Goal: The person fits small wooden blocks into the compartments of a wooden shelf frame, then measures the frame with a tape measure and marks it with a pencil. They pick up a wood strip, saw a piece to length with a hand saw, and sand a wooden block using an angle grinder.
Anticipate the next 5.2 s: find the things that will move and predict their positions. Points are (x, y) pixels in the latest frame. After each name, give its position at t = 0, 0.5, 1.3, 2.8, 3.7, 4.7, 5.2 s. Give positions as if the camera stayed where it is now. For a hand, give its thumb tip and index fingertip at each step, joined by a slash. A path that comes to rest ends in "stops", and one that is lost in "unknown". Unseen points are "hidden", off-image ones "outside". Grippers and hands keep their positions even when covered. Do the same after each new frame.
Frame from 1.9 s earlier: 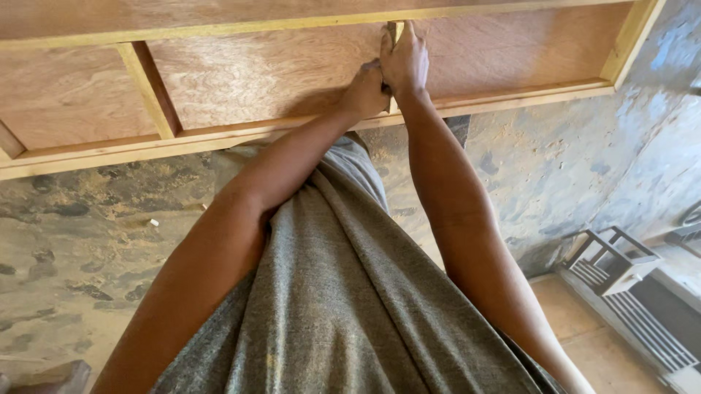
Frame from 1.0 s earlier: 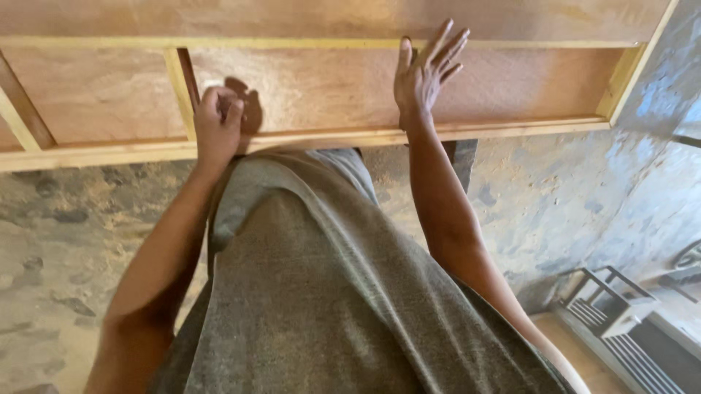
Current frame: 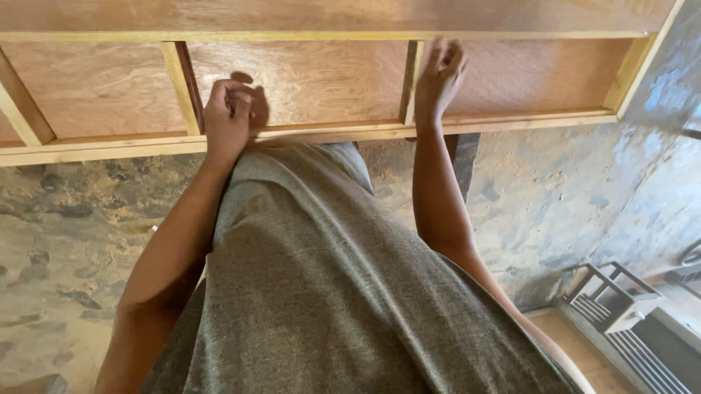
small wooden block: (411, 83) (388, 87) (411, 56) outside stops
left hand: (249, 94)/(246, 87) (246, 106)/(253, 111) (244, 102)/(259, 93) outside (134, 195)/(110, 188) outside outside
right hand: (443, 29)/(454, 32) (376, 43)/(393, 54) (391, 59)/(400, 56) (216, 60)/(232, 34) outside outside outside

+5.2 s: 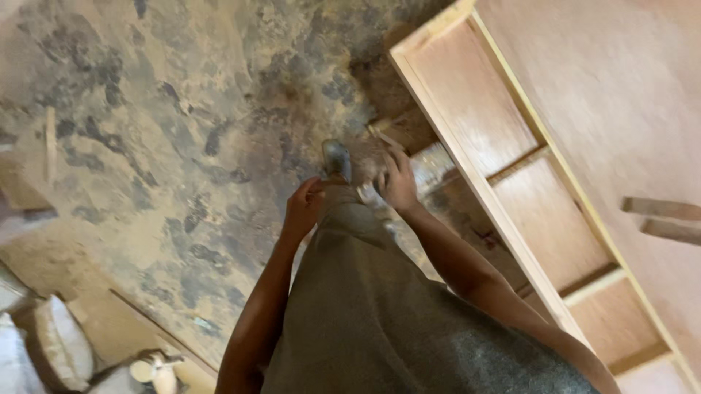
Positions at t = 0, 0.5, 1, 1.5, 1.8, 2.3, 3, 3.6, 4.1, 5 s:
left hand: (325, 189)/(320, 173) (256, 59)/(258, 47) outside outside outside outside outside outside outside outside
right hand: (377, 167)/(382, 143) outside outside outside outside outside outside outside outside outside

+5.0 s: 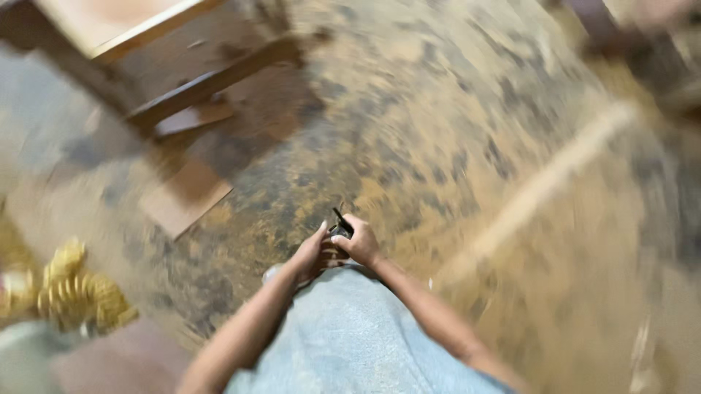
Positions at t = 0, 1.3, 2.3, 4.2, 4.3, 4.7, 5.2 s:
black pencil: (342, 219) outside outside (343, 77) (342, 75) (368, 57) outside
tape measure with yellow blade: (337, 235) outside outside (342, 86) (342, 84) (364, 62) outside
left hand: (326, 224)/(343, 236) outside outside unknown
right hand: (337, 239)/(343, 229) (290, 2)/(293, 6) outside (344, 79)/(337, 89) (342, 78)/(337, 87) (362, 56)/(361, 67) outside

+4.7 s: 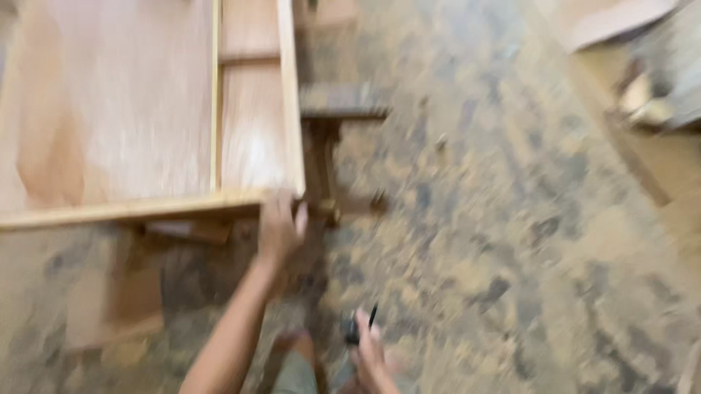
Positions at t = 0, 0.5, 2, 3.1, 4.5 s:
black pencil: (372, 317) (435, 253) outside outside outside
tape measure with yellow blade: (355, 331) (424, 268) outside outside outside
left hand: (303, 206)/(293, 193) (431, 280)/(434, 233) outside outside outside
right hand: (361, 315)/(355, 324) (427, 253)/(416, 262) outside outside outside

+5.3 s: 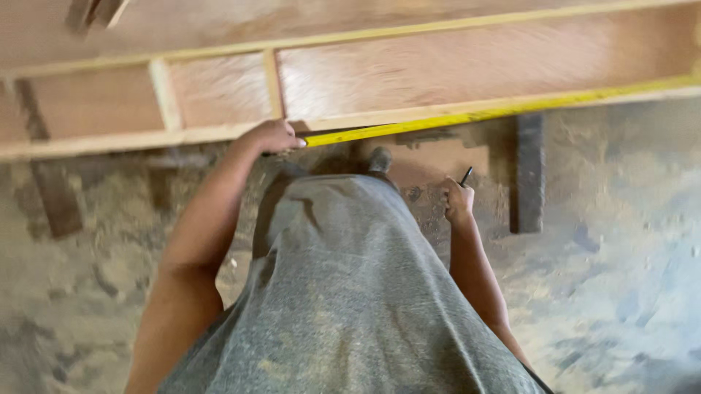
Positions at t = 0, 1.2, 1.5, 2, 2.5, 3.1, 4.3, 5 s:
black pencil: (466, 178) (351, 132) (342, 133) (339, 136) (402, 146) (400, 131) (140, 136) (217, 119)
tape measure with yellow blade: (283, 143) (154, 154) (152, 156) (152, 159) (153, 164) (165, 170) (199, 142) (243, 145)
left hand: (305, 146)/(291, 146) (169, 147)/(171, 153) (170, 151)/(179, 152) (172, 153)/(180, 152) (167, 162)/(168, 164) (181, 170)/(176, 176) (171, 129)/(176, 123) (208, 135)/(223, 131)
right hand: (445, 172)/(444, 180) (332, 126)/(331, 122) (322, 128)/(322, 127) (320, 132)/(321, 130) (392, 134)/(385, 137) (393, 113)/(383, 122) (129, 155)/(139, 143) (204, 137)/(214, 132)

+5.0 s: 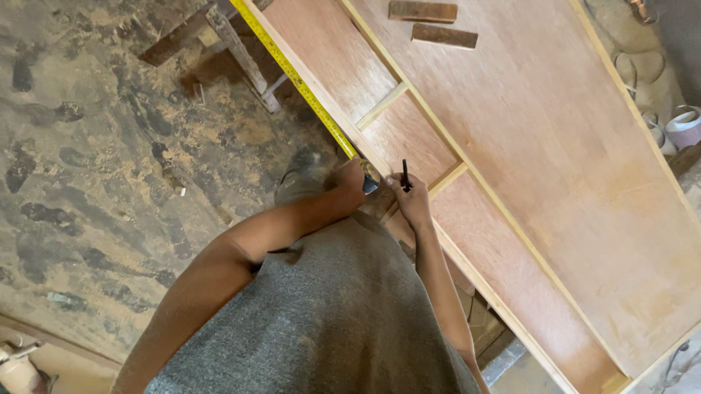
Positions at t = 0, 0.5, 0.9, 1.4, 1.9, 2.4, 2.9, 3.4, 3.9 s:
black pencil: (405, 175) (467, 227) (485, 269) (434, 224) (412, 218) (407, 217) (384, 203) (363, 191) (342, 178)
tape measure with yellow blade: (367, 182) (393, 212) (417, 255) (406, 244) (420, 253) (418, 255) (381, 256) (326, 225) (310, 179)
left hand: (356, 148)/(364, 156) (388, 180)/(397, 190) (410, 226)/(413, 232) (411, 225)/(417, 234) (412, 221)/(419, 229) (412, 225)/(418, 232) (387, 227)/(390, 234) (332, 204)/(340, 204) (322, 175)/(318, 177)
right hand: (383, 173)/(387, 173) (450, 215)/(446, 224) (479, 261)/(458, 255) (430, 208)/(419, 208) (401, 201)/(401, 196) (399, 203)/(401, 199) (375, 191)/(378, 193) (325, 155)/(319, 165) (322, 171)/(321, 181)

